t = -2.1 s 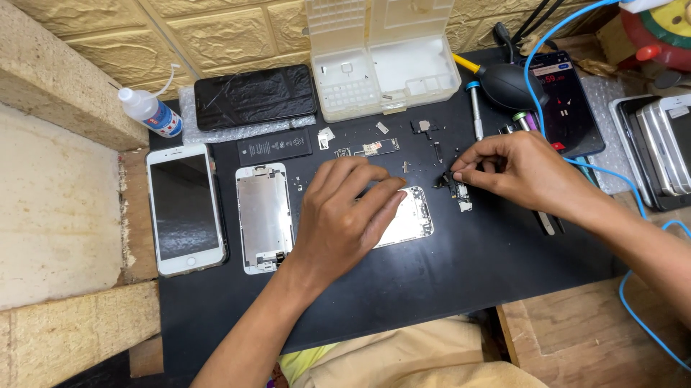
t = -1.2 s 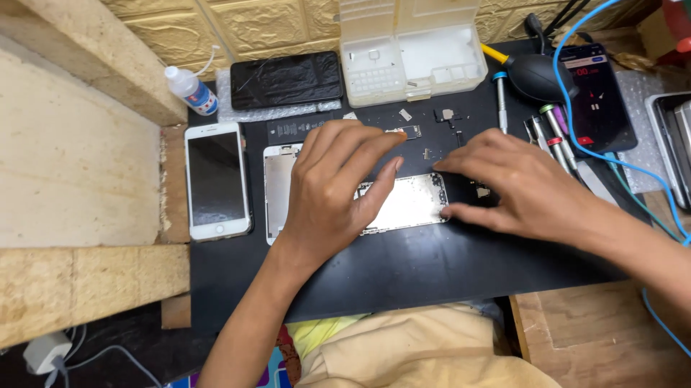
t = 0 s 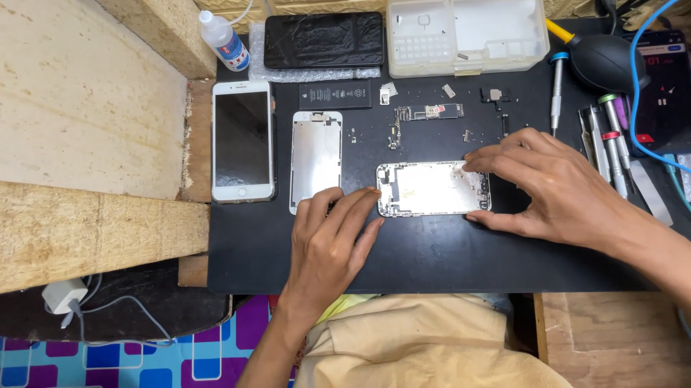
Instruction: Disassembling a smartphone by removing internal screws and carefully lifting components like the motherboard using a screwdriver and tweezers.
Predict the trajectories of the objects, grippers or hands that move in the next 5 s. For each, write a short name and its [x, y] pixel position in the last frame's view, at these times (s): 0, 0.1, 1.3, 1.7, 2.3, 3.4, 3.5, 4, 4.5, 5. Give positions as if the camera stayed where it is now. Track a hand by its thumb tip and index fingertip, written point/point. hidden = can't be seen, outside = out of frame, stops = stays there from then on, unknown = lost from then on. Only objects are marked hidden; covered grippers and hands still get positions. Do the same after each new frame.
red-capped silver screwdriver: [615, 164] [615, 164] [615, 164] [615, 164] [615, 164] [651, 137] [603, 133] [459, 143] [460, 134] [458, 133]
left hand: [379, 216]/[377, 192] [379, 217]/[379, 193] [382, 219]/[382, 197] [384, 220]/[382, 201] stops
right hand: [470, 220]/[469, 170] [470, 220]/[468, 170] [634, 169]/[638, 155] [660, 164]/[654, 163] [600, 174]/[626, 183] [656, 130]/[668, 120] [593, 154]/[620, 115] [453, 155]/[496, 112] [458, 145]/[500, 107] [454, 150]/[489, 102]

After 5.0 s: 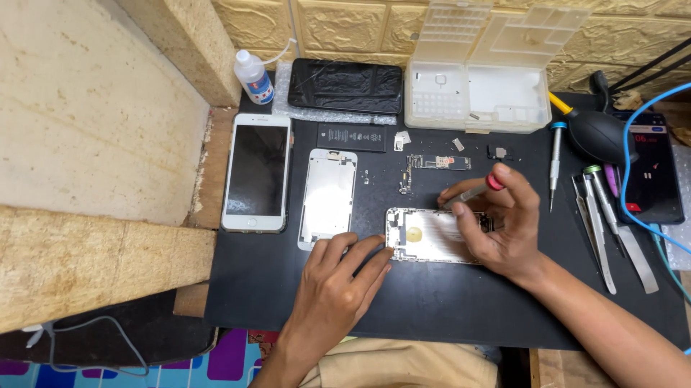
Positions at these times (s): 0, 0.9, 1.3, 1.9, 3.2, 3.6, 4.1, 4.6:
red-capped silver screwdriver: [468, 195] [474, 193] [474, 192] [482, 183] [490, 174] [485, 195] [476, 200] [476, 200]
right hand: [458, 205]/[496, 169] [461, 204]/[500, 168] [450, 205]/[500, 165] [458, 199]/[514, 154] [469, 185]/[522, 157] [459, 206]/[515, 173] [454, 210]/[504, 178] [453, 212]/[504, 175]

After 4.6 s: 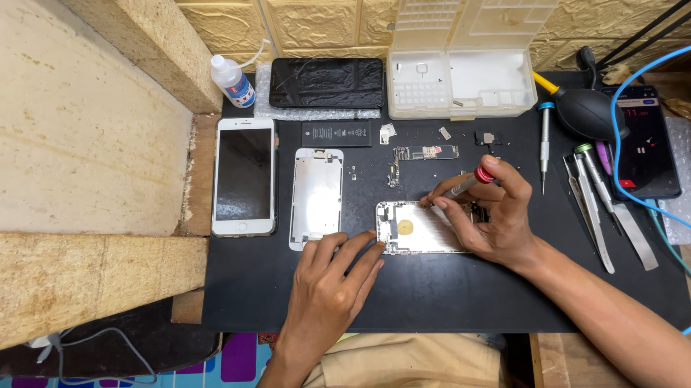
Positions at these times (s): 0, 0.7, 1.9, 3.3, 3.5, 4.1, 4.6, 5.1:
red-capped silver screwdriver: [457, 190] [452, 201] [452, 214] [459, 175] [465, 173] [465, 181] stops
left hand: [377, 260]/[381, 244] [377, 260]/[381, 244] [377, 261]/[381, 243] [377, 262]/[381, 244] [377, 261]/[381, 243] [379, 259]/[379, 245] [393, 259]/[381, 241] [421, 246]/[399, 202]
right hand: [438, 203]/[482, 163] [435, 211]/[475, 184] [429, 220]/[427, 213] [453, 180]/[441, 168] [456, 178]/[439, 164] [455, 187]/[486, 156] [461, 176]/[500, 133] [459, 178]/[498, 135]

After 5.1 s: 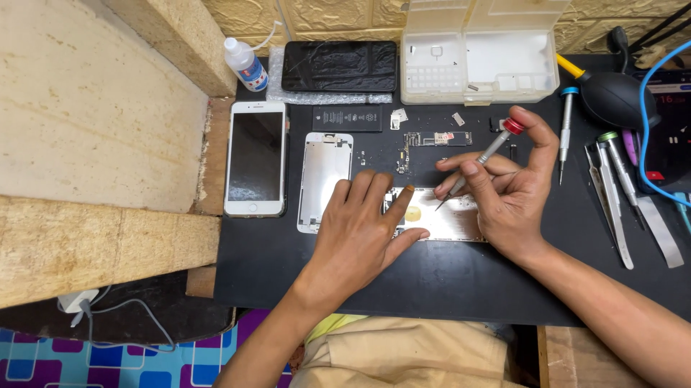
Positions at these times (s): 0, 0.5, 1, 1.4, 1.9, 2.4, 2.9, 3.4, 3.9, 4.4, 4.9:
silver phone rear housing: [437, 214] [436, 213] [439, 216] [441, 230] [432, 234] [427, 220] [421, 234] [417, 229] [419, 219] [420, 216] [423, 215]
red-capped silver screwdriver: [476, 166] [475, 165] [526, 145] [521, 167] [496, 223] [464, 230] [446, 250] [446, 248] [442, 240] [435, 249] [437, 248]
left hand: [427, 231]/[406, 187] [426, 232]/[404, 190] [414, 244]/[402, 191] [423, 260]/[397, 215] [407, 265]/[386, 231] [416, 260]/[382, 222] [410, 282]/[377, 244] [420, 284]/[373, 248] [431, 279]/[380, 227] [424, 274]/[381, 229] [422, 268]/[383, 229]
right hand: [467, 162]/[510, 118] [466, 160]/[506, 116] [544, 123]/[576, 99] [533, 152]/[562, 137] [498, 234]/[510, 226] [466, 233]/[455, 221] [449, 256]/[439, 242] [446, 256]/[440, 244] [444, 248]/[436, 233] [437, 257]/[434, 248] [435, 255]/[434, 244]

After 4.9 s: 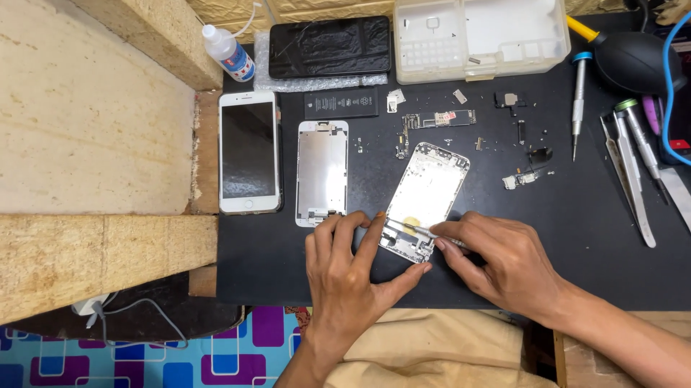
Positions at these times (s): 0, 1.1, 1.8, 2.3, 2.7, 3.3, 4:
right hand: [439, 244]/[437, 233] [443, 239]/[441, 230] [437, 240]/[435, 230] [439, 240]/[436, 230] [439, 238]/[437, 228] [435, 238]/[437, 226] [431, 240]/[422, 225]

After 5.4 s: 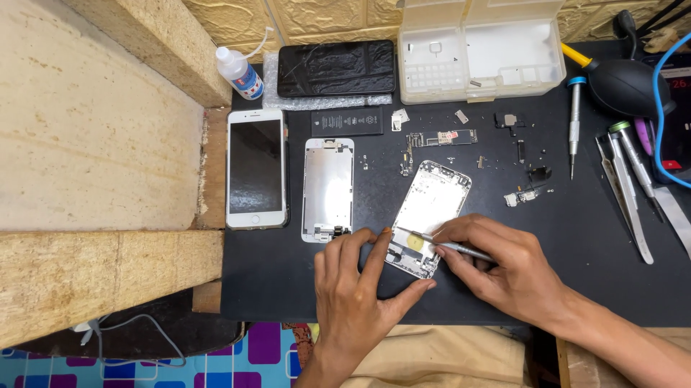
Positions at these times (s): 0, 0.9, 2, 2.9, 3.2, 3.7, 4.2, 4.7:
silver phone rear housing: [426, 220] [427, 220] [436, 233] [452, 244] [450, 244] [448, 241] stops
red-capped silver screwdriver: [450, 245] [452, 245] [526, 210] hidden hidden hidden [480, 224] [458, 229]
left hand: [432, 278]/[389, 236] [434, 278]/[389, 232] [420, 285]/[394, 261] [407, 278]/[399, 226] [408, 275]/[395, 222] [405, 270]/[398, 222] [410, 269]/[397, 225] [411, 269]/[396, 228]
right hand: [441, 254]/[437, 242] [441, 254]/[437, 244] [499, 204]/[497, 199] [461, 198]/[414, 175] [455, 197]/[409, 178] [460, 192]/[421, 190] [469, 231]/[456, 216] [448, 226]/[435, 220]

